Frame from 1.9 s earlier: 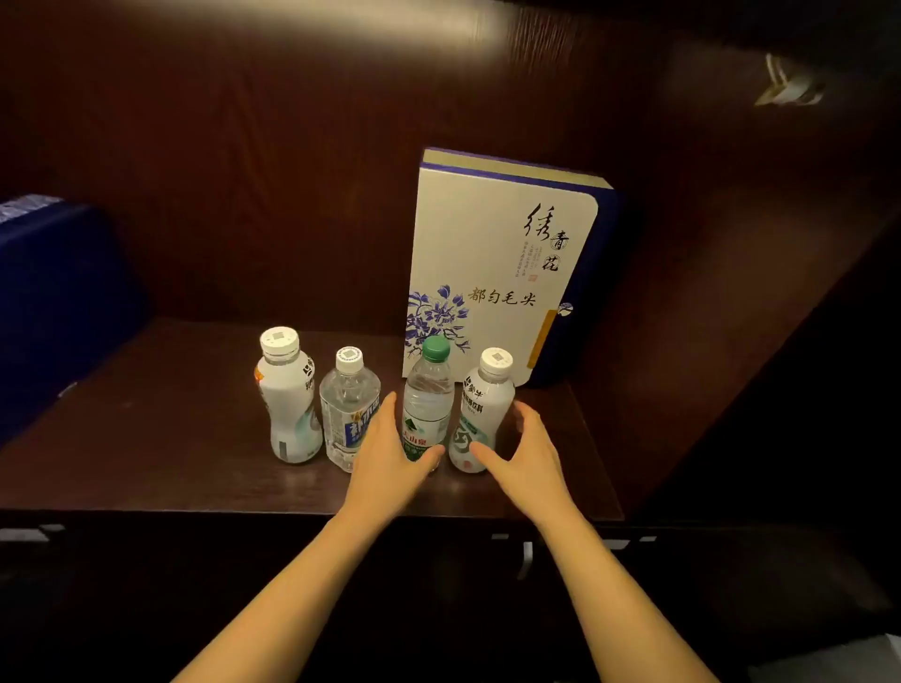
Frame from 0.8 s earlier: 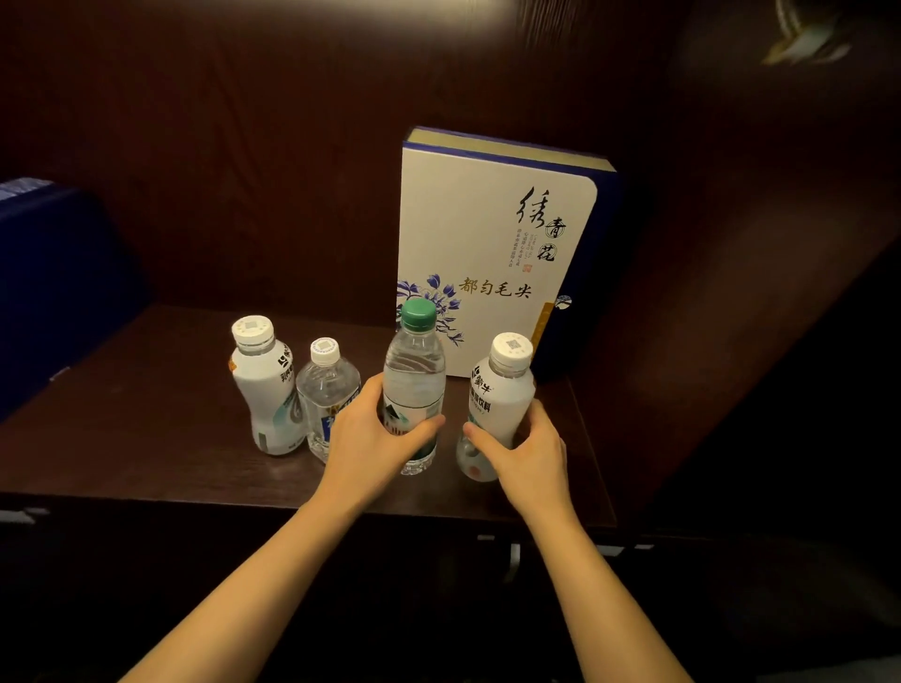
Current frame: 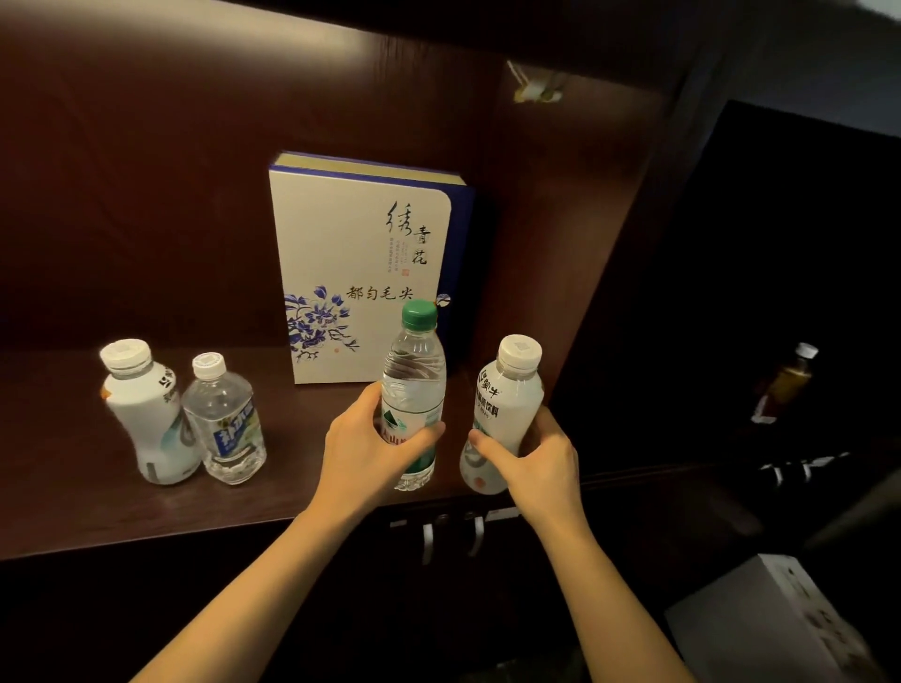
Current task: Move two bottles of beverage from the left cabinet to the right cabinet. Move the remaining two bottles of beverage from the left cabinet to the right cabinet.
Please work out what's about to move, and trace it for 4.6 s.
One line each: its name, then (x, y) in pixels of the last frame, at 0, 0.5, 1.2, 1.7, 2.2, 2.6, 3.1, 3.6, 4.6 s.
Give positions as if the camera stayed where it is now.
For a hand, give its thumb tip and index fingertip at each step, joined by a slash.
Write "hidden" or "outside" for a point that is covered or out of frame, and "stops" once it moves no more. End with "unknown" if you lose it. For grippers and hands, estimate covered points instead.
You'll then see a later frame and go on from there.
clear water bottle with green cap: (412, 397) (562, 411) (675, 381) (696, 374) (678, 378) (680, 381) (683, 382) stops
white drink bottle with teal label: (503, 413) (675, 423) (770, 399) (768, 392) (748, 384) (747, 383) (754, 381) (806, 379) hidden
left hand: (440, 428)/(414, 392) (616, 445)/(584, 402) (729, 402)/(692, 369) (741, 391)/(721, 363) (727, 390)/(692, 370) (726, 393)/(696, 372) (737, 401)/(681, 371) (732, 403)/(686, 378) outside/(495, 655)
right hand: (471, 436)/(501, 402) (650, 446)/(668, 410) (750, 411)/(765, 387) (747, 403)/(764, 386) (737, 396)/(740, 381) (738, 397)/(739, 378) (751, 397)/(754, 370) (802, 393)/(806, 373) (644, 540)/(628, 513)

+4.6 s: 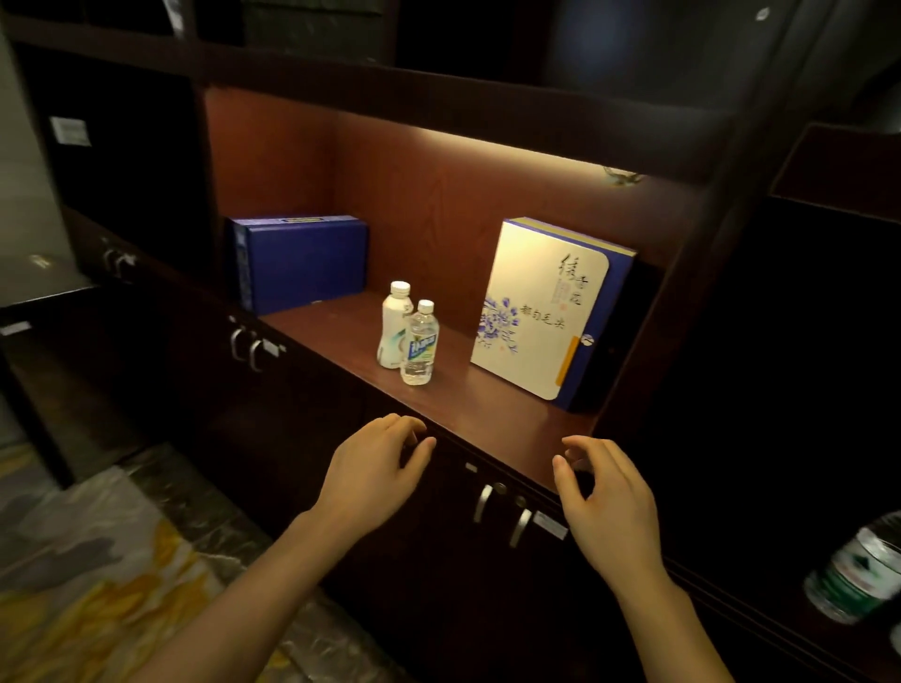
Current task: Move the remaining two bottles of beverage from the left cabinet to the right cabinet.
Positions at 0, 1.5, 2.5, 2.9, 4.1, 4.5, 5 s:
white drink bottle with teal label: (394, 325) (394, 325) (390, 327) (391, 330) (622, 446) (716, 479) (699, 482)
clear bottle with blue label and white cap: (420, 344) (420, 345) (433, 348) (456, 350) (736, 499) (810, 531) (779, 531)
left hand: (434, 438)/(430, 427) (402, 335)/(375, 317) (405, 333)/(382, 312) (408, 335)/(384, 312) (651, 466)/(620, 417) (753, 501)/(713, 452) (731, 501)/(693, 460)
right hand: (557, 463)/(560, 446) (408, 352)/(434, 332) (416, 350)/(438, 329) (432, 352)/(455, 335) (715, 504)/(756, 476) (800, 532)/(836, 511) (780, 531)/(810, 512)

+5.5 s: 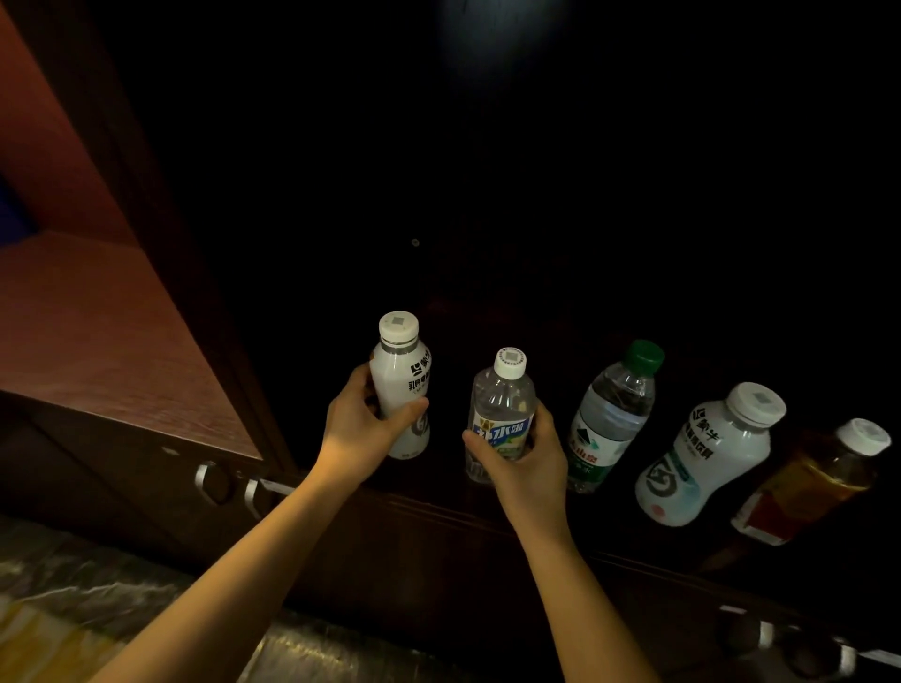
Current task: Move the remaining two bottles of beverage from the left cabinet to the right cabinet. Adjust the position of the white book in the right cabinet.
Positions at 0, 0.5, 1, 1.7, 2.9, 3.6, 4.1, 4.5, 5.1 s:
white book-shaped box with blue flowers: (145, 183) (145, 183) (145, 183) (145, 183) (145, 183) (231, 192) (245, 206) (243, 229) (235, 259)
left hand: (426, 404)/(391, 359) (410, 425)/(368, 366) (216, 481)/(232, 399) outside (71, 237)/(90, 238) (120, 176)/(173, 196) (91, 176)/(157, 200) (60, 196)/(128, 216) outside/(77, 241)
right hand: (466, 436)/(516, 389) (462, 441)/(547, 380) (378, 490)/(466, 396) outside (241, 261)/(260, 255) (272, 214)/(315, 225) (263, 222)/(292, 233) (241, 244)/(263, 261) (210, 277)/(198, 308)

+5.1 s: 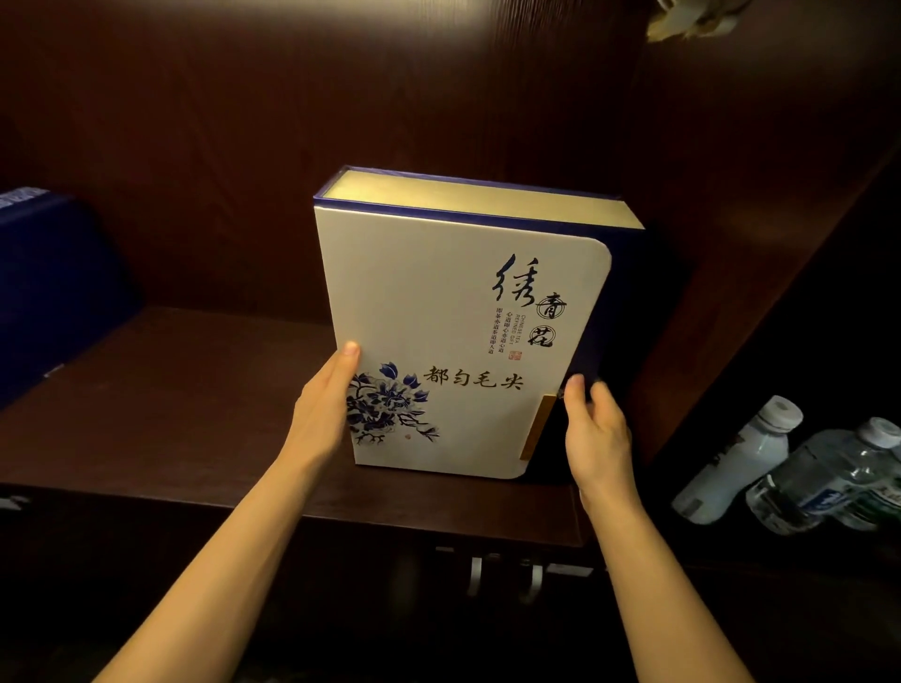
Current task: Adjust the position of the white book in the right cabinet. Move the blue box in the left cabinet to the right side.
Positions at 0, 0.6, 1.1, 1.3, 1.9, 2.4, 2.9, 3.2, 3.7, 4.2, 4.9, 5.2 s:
white book-shaped box with blue flowers: (467, 335) (461, 338) (449, 330) (448, 329) (511, 334) (511, 334) (511, 334) hidden hidden hidden hidden hidden
blue box with patterned white stripe: (49, 289) (49, 289) (49, 289) (49, 289) (49, 289) (49, 289) (49, 289) (49, 289) outside outside outside outside
left hand: (351, 343)/(361, 339) (353, 351)/(360, 348) (357, 357)/(362, 352) (332, 391)/(325, 377) (169, 501)/(179, 471) outside outside outside outside outside outside outside
right hand: (575, 375)/(563, 407) (578, 387)/(560, 389) (574, 393)/(567, 381) (554, 424)/(590, 390) (407, 476)/(406, 462) (17, 491)/(12, 511) outside outside outside/(18, 218) outside/(55, 226) outside/(57, 218) outside/(50, 216)

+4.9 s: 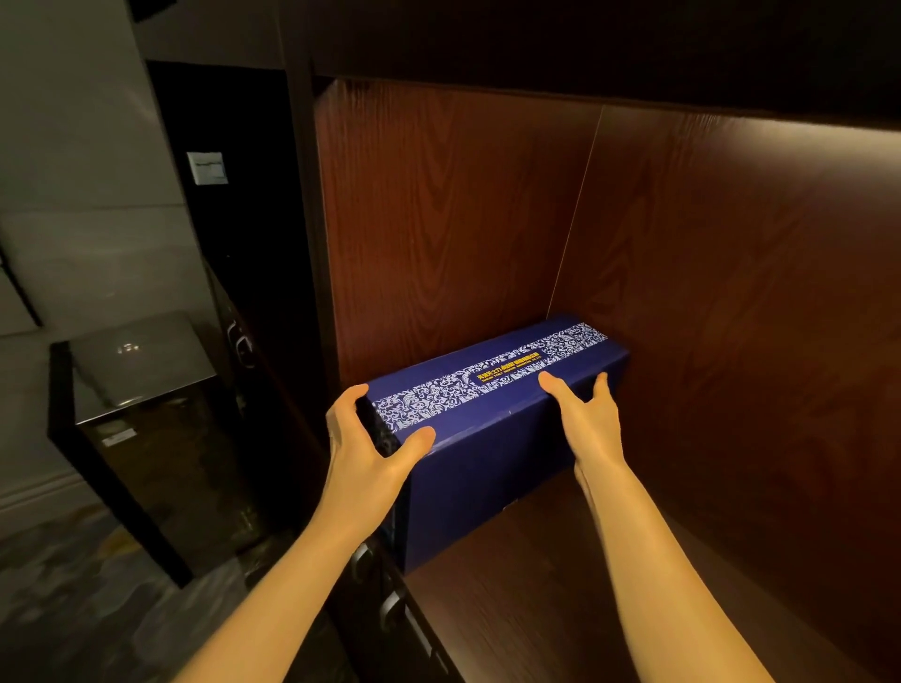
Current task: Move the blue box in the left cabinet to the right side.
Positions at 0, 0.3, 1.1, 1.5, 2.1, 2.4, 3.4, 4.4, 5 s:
blue box with patterned white stripe: (481, 434) (494, 449) (575, 518) (554, 501) (581, 505) (566, 501) (536, 499) (544, 454) (544, 454)
left hand: (426, 436)/(368, 385) (448, 477)/(387, 411) (511, 485)/(488, 449) (542, 353)/(514, 345) (528, 355)/(514, 349) (501, 359)/(476, 353) (461, 394)/(425, 368) (434, 560)/(436, 509) outside
right hand: (543, 374)/(604, 371) (552, 377)/(600, 369) (676, 578)/(688, 507) (641, 625)/(667, 543) (747, 614)/(712, 582) (763, 587)/(729, 557) (760, 543)/(722, 527) outside outside

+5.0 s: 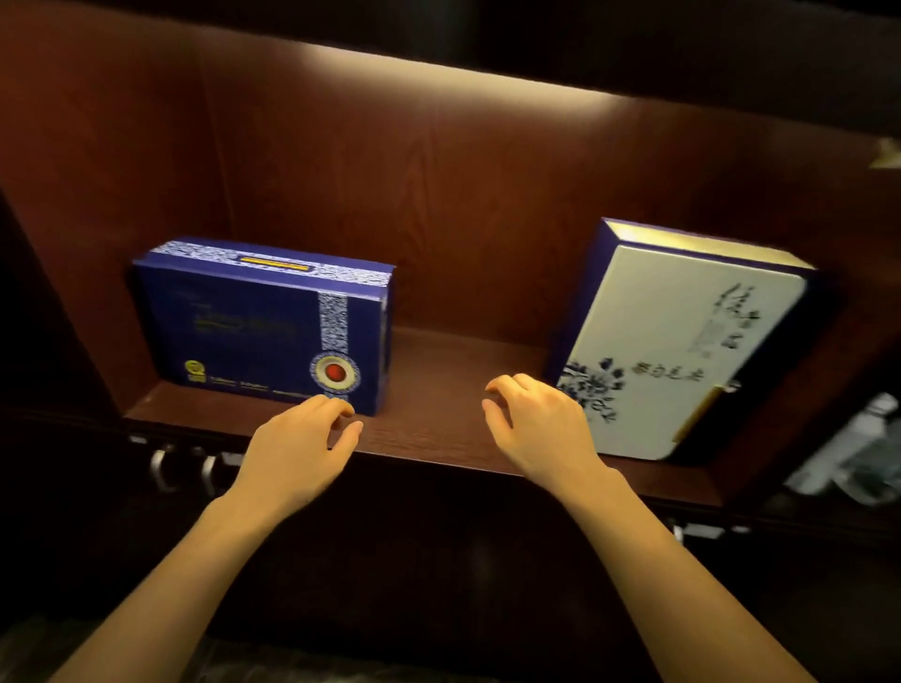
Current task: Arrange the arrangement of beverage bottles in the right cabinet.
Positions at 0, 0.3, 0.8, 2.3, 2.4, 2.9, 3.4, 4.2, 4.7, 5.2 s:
left hand: (360, 423)/(353, 413) (504, 424)/(495, 417) (820, 470)/(796, 459) outside outside outside outside outside outside outside
right hand: (487, 401)/(490, 393) (641, 418)/(638, 410) outside outside outside outside outside outside outside outside

